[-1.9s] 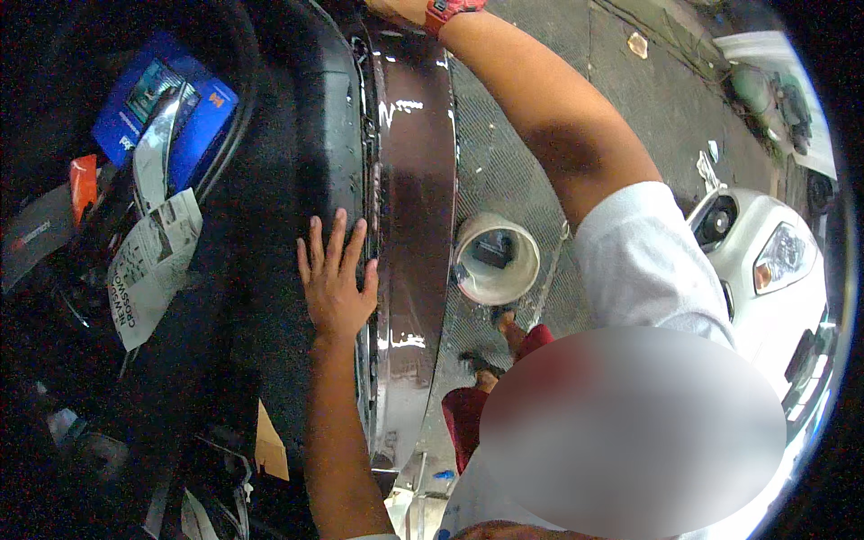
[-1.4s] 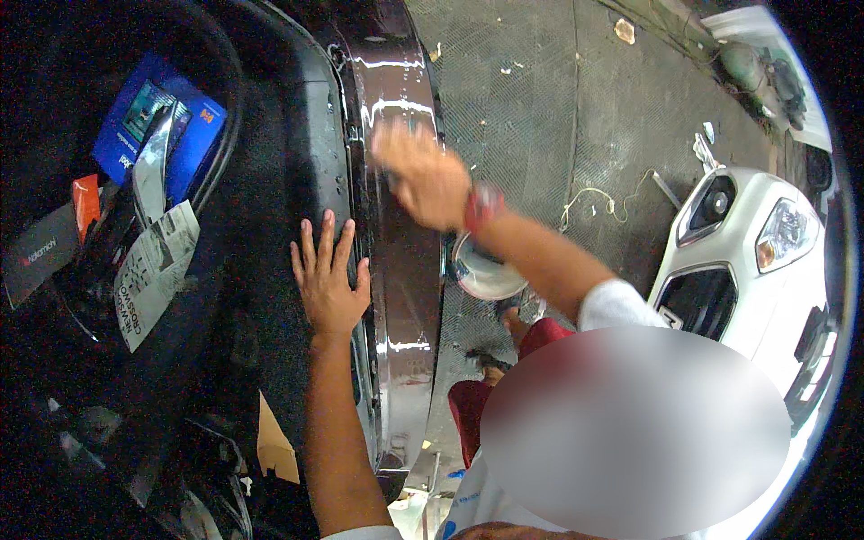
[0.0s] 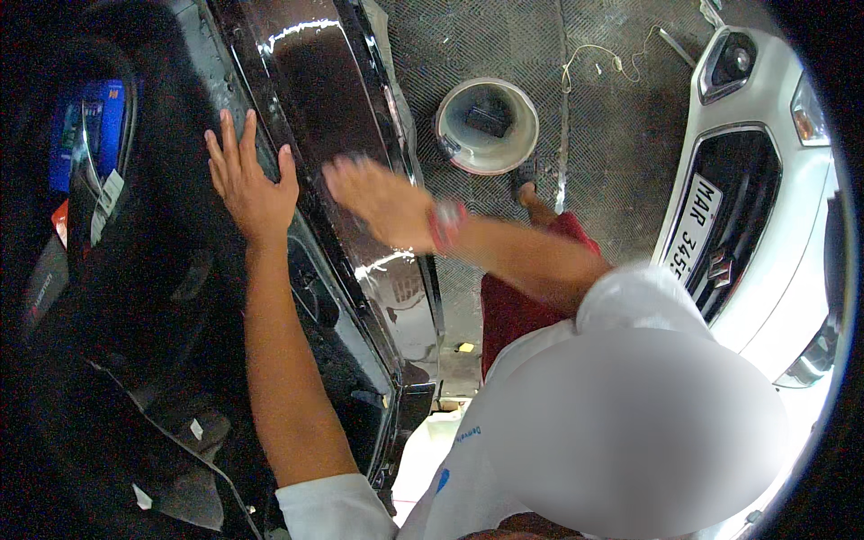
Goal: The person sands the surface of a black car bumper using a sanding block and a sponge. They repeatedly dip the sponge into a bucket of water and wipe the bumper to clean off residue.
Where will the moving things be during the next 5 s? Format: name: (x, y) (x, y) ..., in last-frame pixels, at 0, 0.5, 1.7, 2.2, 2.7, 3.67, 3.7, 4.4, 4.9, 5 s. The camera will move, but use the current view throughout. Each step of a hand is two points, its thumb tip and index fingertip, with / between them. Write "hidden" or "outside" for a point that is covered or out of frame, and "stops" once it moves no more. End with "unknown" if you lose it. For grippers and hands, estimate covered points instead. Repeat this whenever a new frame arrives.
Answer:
dark grey sanding block: (378, 208) (361, 208) (315, 32) outside hidden hidden hidden outside outside (305, 48)
left hand: (283, 146)/(252, 109) (280, 135)/(250, 100) (297, 159)/(270, 120) (300, 161)/(273, 123) (297, 162)/(270, 124) (299, 163)/(272, 123) (299, 163)/(272, 123) (290, 165)/(262, 131) (286, 170)/(257, 138) (286, 169)/(257, 137)
right hand: (370, 207)/(332, 178) (367, 242)/(339, 204) (307, 41)/(277, 8) outside outside outside outside (318, 14)/outside (278, 33)/outside (296, 62)/(265, 21)

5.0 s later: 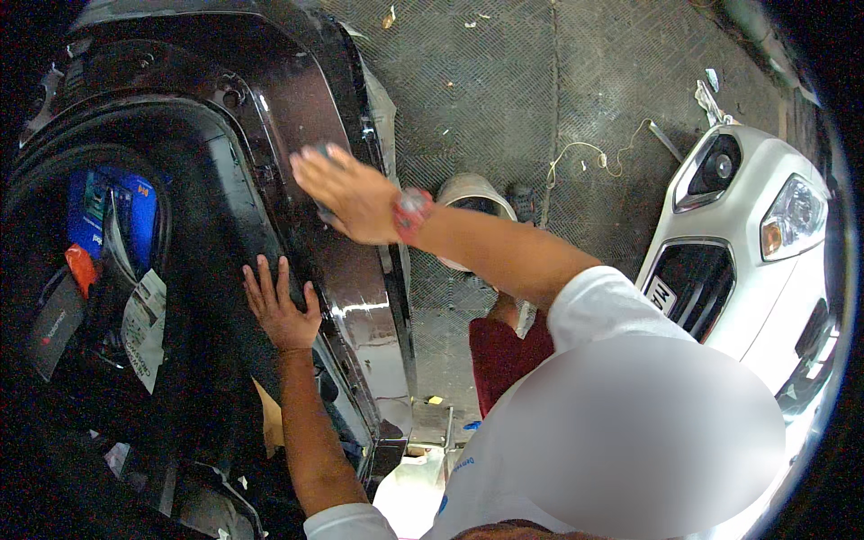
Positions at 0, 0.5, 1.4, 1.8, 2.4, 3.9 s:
dark grey sanding block: (325, 186) (342, 180) (372, 169) (347, 125) hidden (376, 226)
right hand: (316, 197)/(290, 153) (340, 220)/(338, 167) (367, 168)/(357, 144) (338, 142)/(339, 107) (323, 116)/(340, 83) (414, 233)/(410, 202)

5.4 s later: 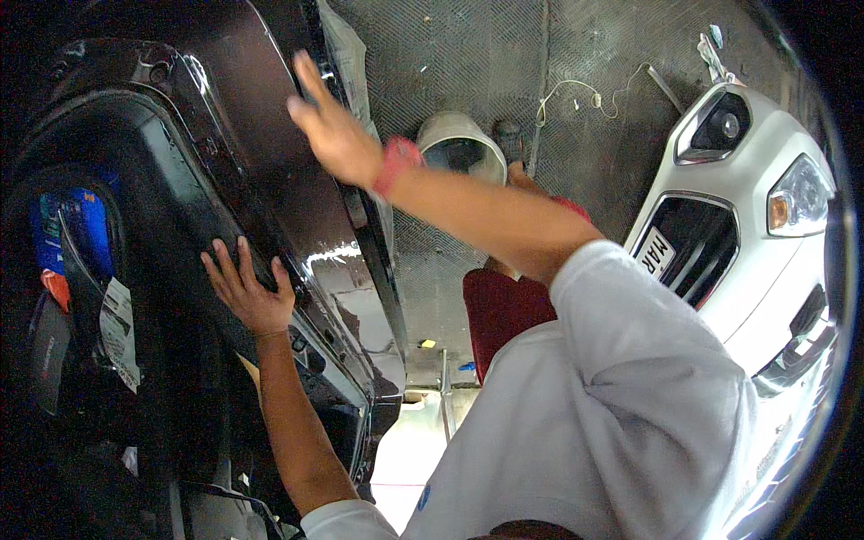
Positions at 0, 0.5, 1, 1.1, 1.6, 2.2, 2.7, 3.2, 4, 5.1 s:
dark grey sanding block: hidden (376, 254) (360, 242) (336, 188) (338, 212) (352, 218) (492, 211) (462, 166) (444, 142) (361, 307)
left hand: (271, 256)/(240, 235) (268, 252)/(237, 230) (264, 240)/(233, 218) (264, 238)/(233, 218) (263, 233)/(232, 215) (262, 236)/(234, 218) (253, 239)/(229, 222) unknown
right hand: (285, 86)/(296, 43) (360, 232)/(357, 195) (348, 245)/(350, 196) (336, 225)/(337, 173) (336, 244)/(337, 190) (348, 232)/(350, 183) (492, 210)/(478, 201) (461, 161)/(451, 156) (433, 133)/(431, 138) (376, 300)/(357, 312)

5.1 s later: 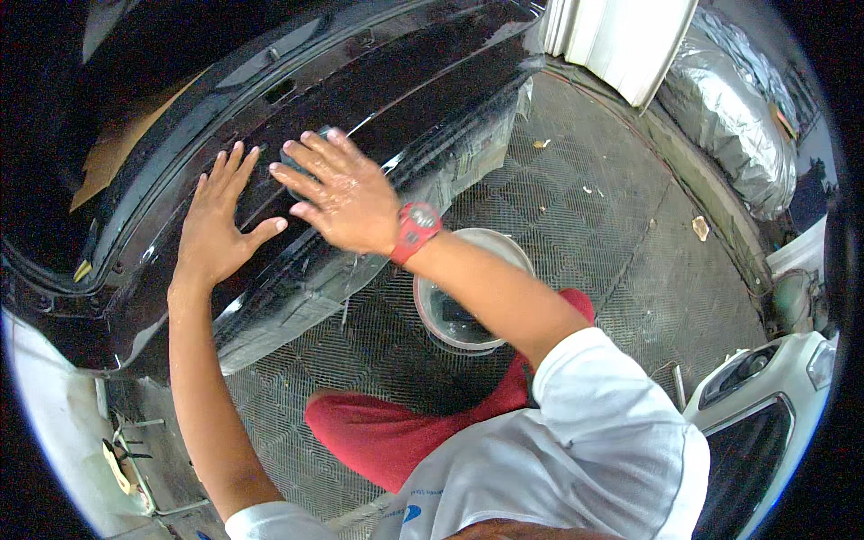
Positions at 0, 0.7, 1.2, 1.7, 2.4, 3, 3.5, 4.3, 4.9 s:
dark grey sanding block: (309, 162) hidden hidden hidden (500, 247) (321, 245) (499, 112) (381, 206) (221, 356)
white plastic bucket: (473, 297) (473, 297) (473, 297) (473, 297) (477, 287) (426, 337) (413, 349) (425, 335) (439, 326)
left hand: (279, 222)/(257, 145) (268, 222)/(250, 147) (276, 210)/(254, 147) (264, 185)/(254, 147) (454, 316)/(423, 299) (377, 354)/(363, 345) (368, 370)/(346, 359) (377, 360)/(358, 350) (402, 335)/(383, 323)
right hand: (315, 196)/(303, 154) (447, 63)/(483, 64) (388, 105)/(433, 101) (427, 77)/(466, 77) (500, 239)/(495, 223) (326, 283)/(294, 253) (496, 111)/(496, 86) (373, 232)/(350, 198) (228, 369)/(197, 355)

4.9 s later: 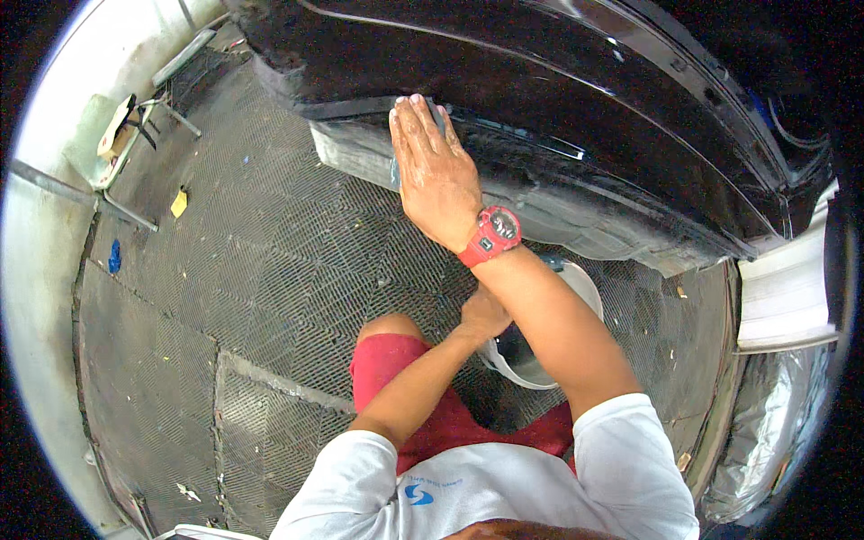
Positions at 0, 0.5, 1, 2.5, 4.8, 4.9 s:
dark grey sanding block: (416, 146) (398, 142) (448, 178) hidden hidden hidden
white plastic bucket: (540, 328) (524, 323) (507, 321) (523, 325) stops
left hand: (515, 304)/(506, 277) (493, 291)/(485, 276) (467, 273)/(458, 263) (488, 276)/(481, 267) (494, 278)/(483, 274) (497, 276)/(484, 265)
right hand: (401, 163)/(394, 115) (390, 153)/(378, 106) (452, 168)/(447, 121) (504, 336)/(508, 315) (511, 332)/(507, 319) (519, 325)/(510, 316)

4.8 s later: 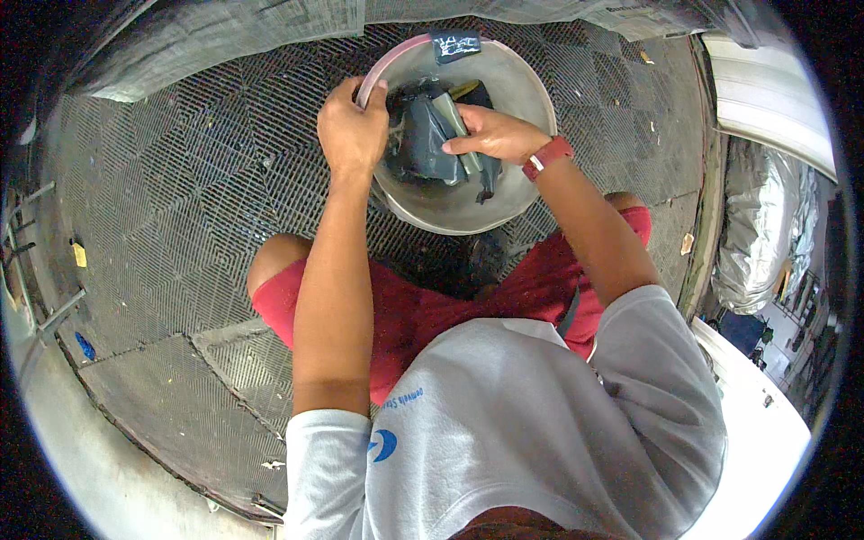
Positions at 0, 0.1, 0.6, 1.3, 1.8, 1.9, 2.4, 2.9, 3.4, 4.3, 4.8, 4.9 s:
yellow-backed sandpaper sheet: (456, 132) (456, 134) (483, 119) (473, 111) (459, 93) (451, 90) (438, 100) (465, 99) (457, 75) (458, 65) (449, 76) (450, 79)
yellow-backed sandpaper sheet: hidden hidden hidden hidden (509, 79) (533, 79) (530, 69) (514, 62) (564, 74) (496, 102) (533, 80) (535, 75)
dark grey sandpaper sheet: (427, 139) (426, 139) (453, 111) hidden hidden hidden hidden hidden hidden hidden hidden hidden
left hand: (381, 86)/(366, 86) (384, 81)/(361, 75) (458, 91)/(443, 66) (466, 94)/(463, 86) (452, 84)/(445, 62) (443, 78)/(435, 56) (448, 75)/(437, 57) (455, 65)/(446, 52) (429, 54)/(436, 49) (467, 81)/(475, 64) (431, 59)/(461, 51) (428, 55)/(463, 51)
right hand: (438, 146)/(428, 128) (444, 134)/(429, 125) (485, 111)/(478, 95) (499, 110)/(502, 97) (543, 88)/(537, 84) (569, 88)/(563, 83) (492, 128)/(516, 86) (521, 85)/(509, 79) (551, 85)/(573, 62) (544, 77)/(523, 57) (542, 83)/(537, 72) (543, 78)/(526, 69)

